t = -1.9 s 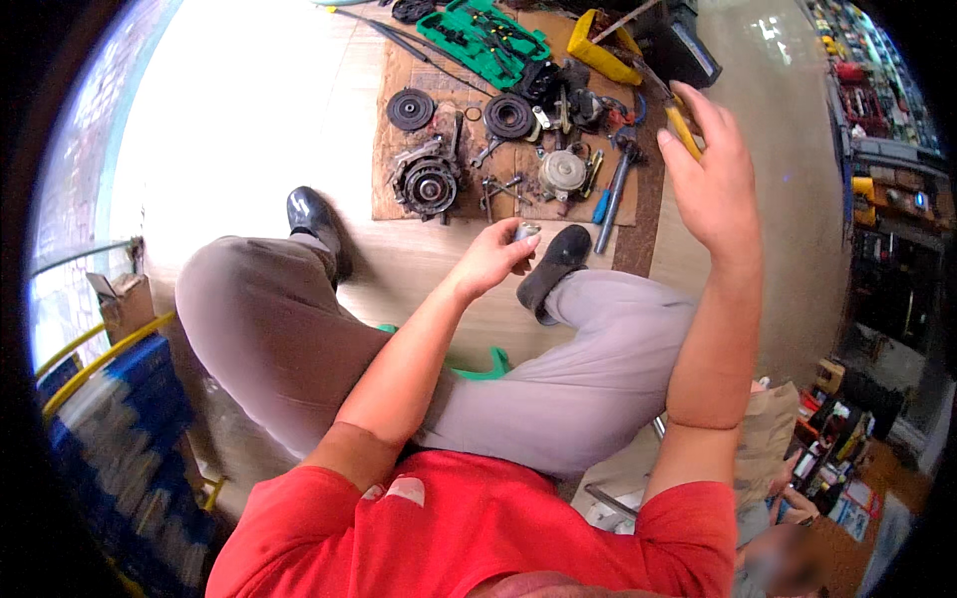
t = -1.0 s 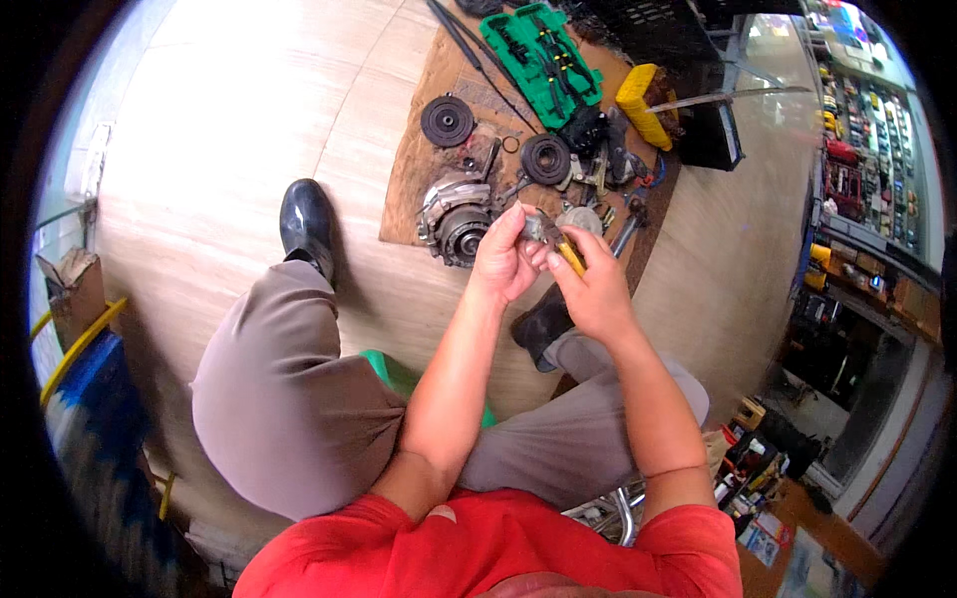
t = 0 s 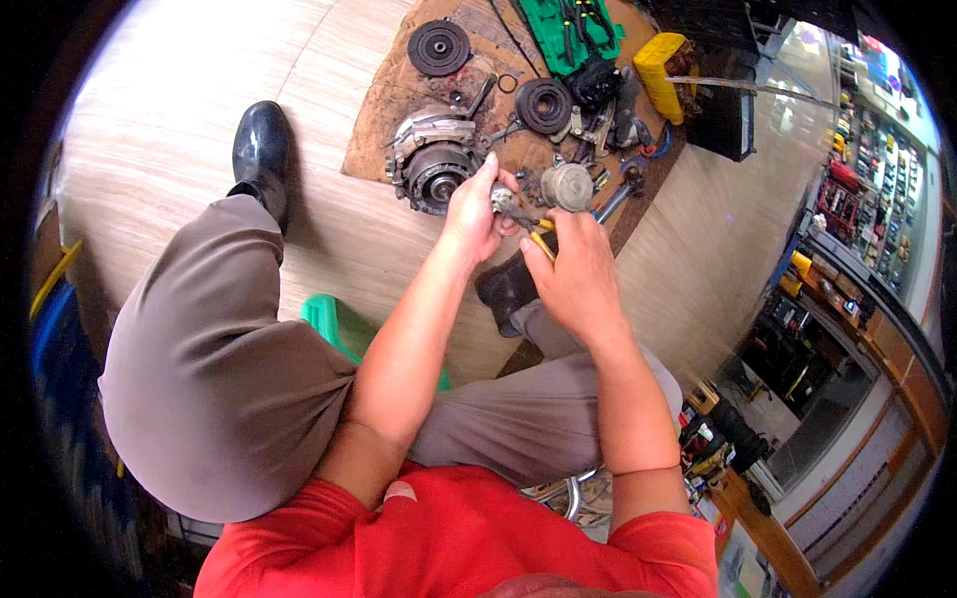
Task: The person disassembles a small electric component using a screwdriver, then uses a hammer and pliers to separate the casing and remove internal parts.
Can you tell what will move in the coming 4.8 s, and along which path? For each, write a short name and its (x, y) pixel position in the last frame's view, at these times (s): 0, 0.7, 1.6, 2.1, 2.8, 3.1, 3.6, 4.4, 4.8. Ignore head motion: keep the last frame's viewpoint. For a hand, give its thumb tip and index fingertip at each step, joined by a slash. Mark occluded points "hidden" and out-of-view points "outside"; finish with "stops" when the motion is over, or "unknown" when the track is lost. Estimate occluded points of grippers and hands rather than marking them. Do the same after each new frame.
small silver electric motor: (501, 199) (499, 195) (502, 193) (511, 195) (515, 207) (516, 207) (509, 203) (526, 159) (520, 159)
yellow-handled pliers: (537, 232) (544, 221) (544, 217) (550, 221) (558, 233) (556, 237) (551, 235) (605, 212) (564, 214)
left hand: (488, 154)/(507, 184) (485, 151)/(509, 183) (487, 143)/(507, 183) (501, 149)/(507, 183) (521, 157)/(511, 185) (519, 157)/(508, 191) (497, 157)/(505, 187) (508, 147)/(533, 139) (502, 149)/(532, 135)
right hand: (529, 244)/(554, 214) (538, 237)/(565, 201) (537, 237)/(563, 195) (542, 244)/(564, 205) (552, 252)/(572, 208) (548, 251)/(569, 218) (543, 241)/(566, 223) (613, 198)/(577, 208) (561, 231)/(566, 207)

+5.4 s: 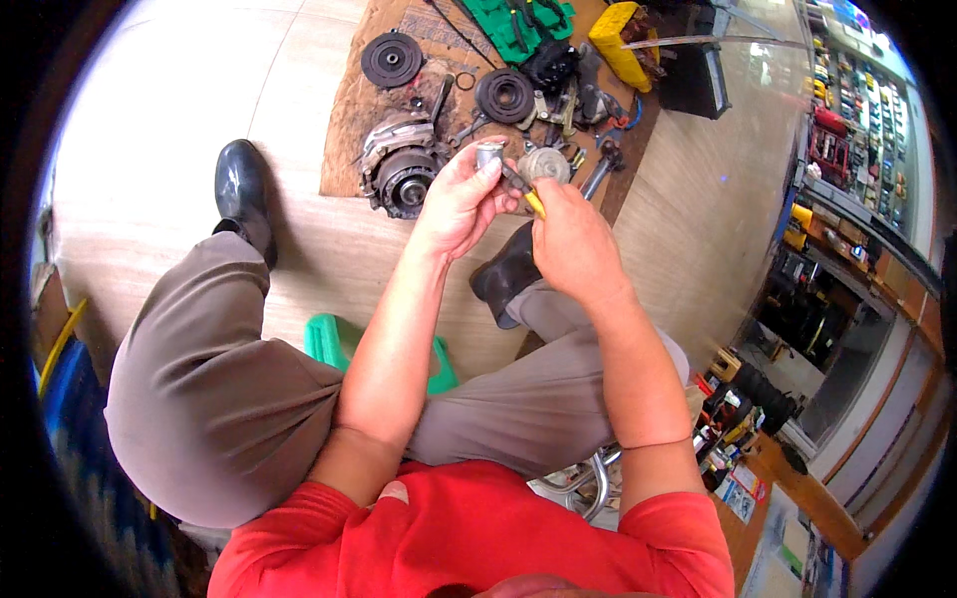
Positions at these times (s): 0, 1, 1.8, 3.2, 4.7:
small silver electric motor: (487, 157) (490, 168) stops
left hand: (494, 162)/(504, 141) (512, 175)/(508, 156) (511, 179)/(506, 155) (522, 192)/(509, 188) (526, 186)/(500, 176)
right hand: (544, 217)/(543, 193) (553, 215)/(556, 163) (554, 213)/(554, 163) (563, 213)/(560, 164) (559, 212)/(552, 172)

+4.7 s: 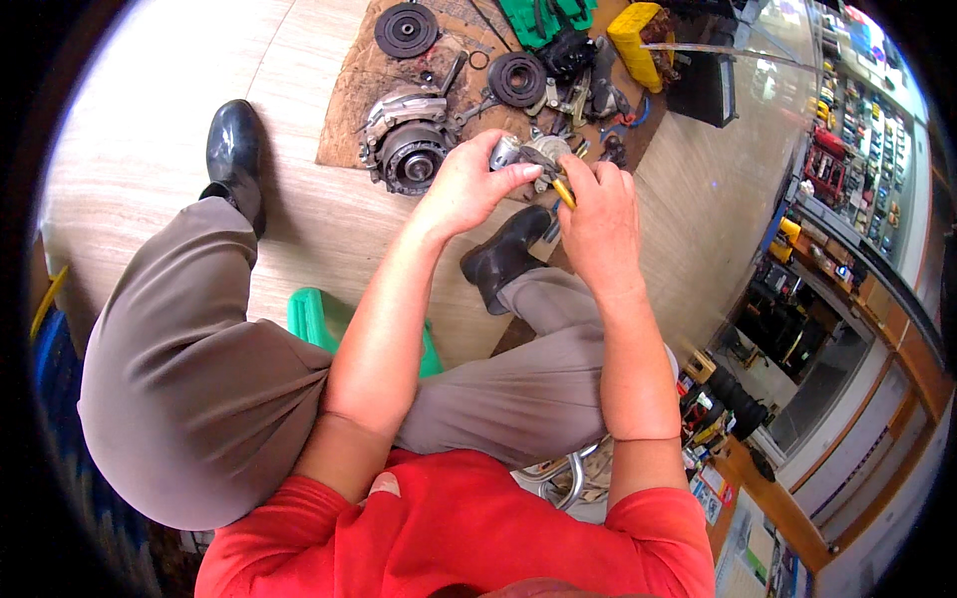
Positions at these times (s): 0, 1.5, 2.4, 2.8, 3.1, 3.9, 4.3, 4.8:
left hand: (539, 172)/(511, 159) (523, 157)/(525, 129) (518, 158)/(527, 135) (508, 150)/(521, 137) (510, 152)/(526, 136) (518, 161)/(521, 132) stops

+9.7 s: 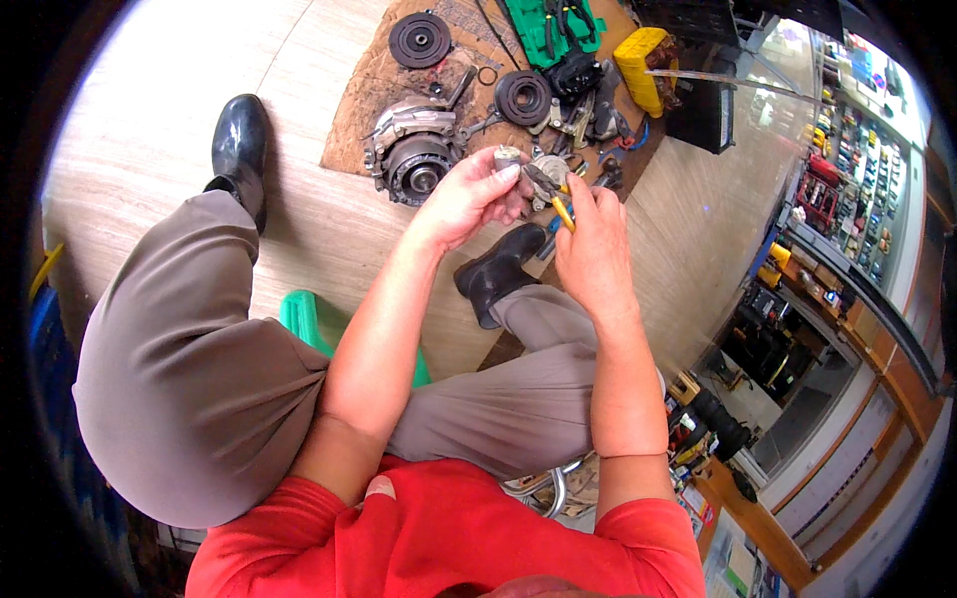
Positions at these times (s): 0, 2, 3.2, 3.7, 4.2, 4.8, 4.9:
left hand: (516, 170)/(525, 161) (517, 178)/(532, 151) (499, 154)/(532, 156) stops

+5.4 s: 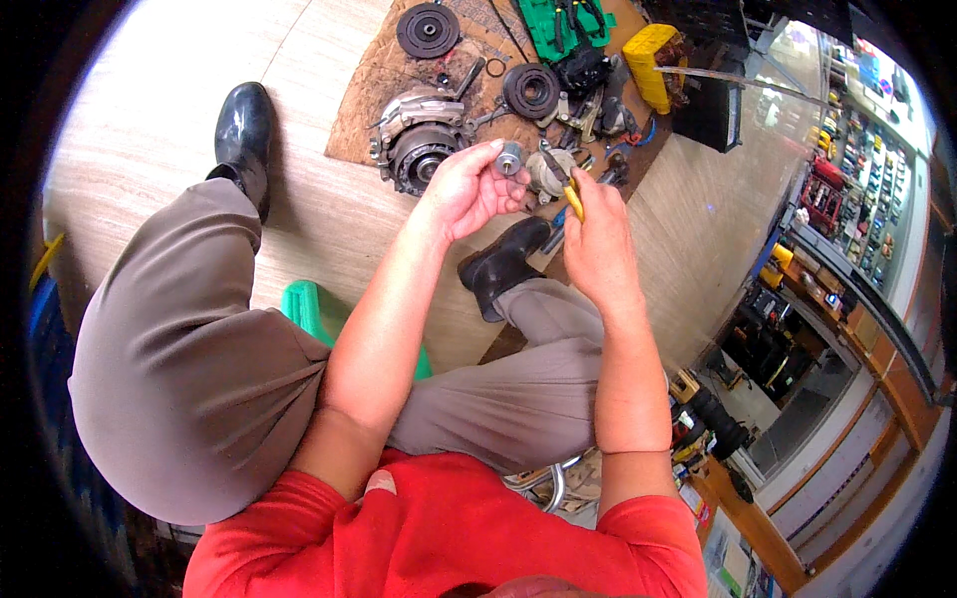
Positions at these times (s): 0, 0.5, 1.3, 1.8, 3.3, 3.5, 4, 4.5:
small silver electric motor: (508, 158) (514, 163) (521, 167) (534, 186) (562, 153) (539, 137) (550, 159) (581, 236)
yellow-handled pliers: (568, 188) (564, 191) (560, 192) (590, 183) (468, 142) stops
left hand: (494, 140)/(517, 154) (498, 144)/(519, 161) (508, 150)/(532, 149) (524, 172)/(547, 171) (563, 177)/(579, 127) (543, 154)/(552, 112) (561, 181)/(571, 132) (584, 263)/(605, 211)
right hand: (574, 216)/(580, 173) (572, 217)/(579, 174) (568, 218)/(575, 176) (585, 205)/(596, 165) (479, 168)/(480, 127) (471, 164)/(473, 125) (562, 205)/(566, 171) (681, 269)/(695, 230)

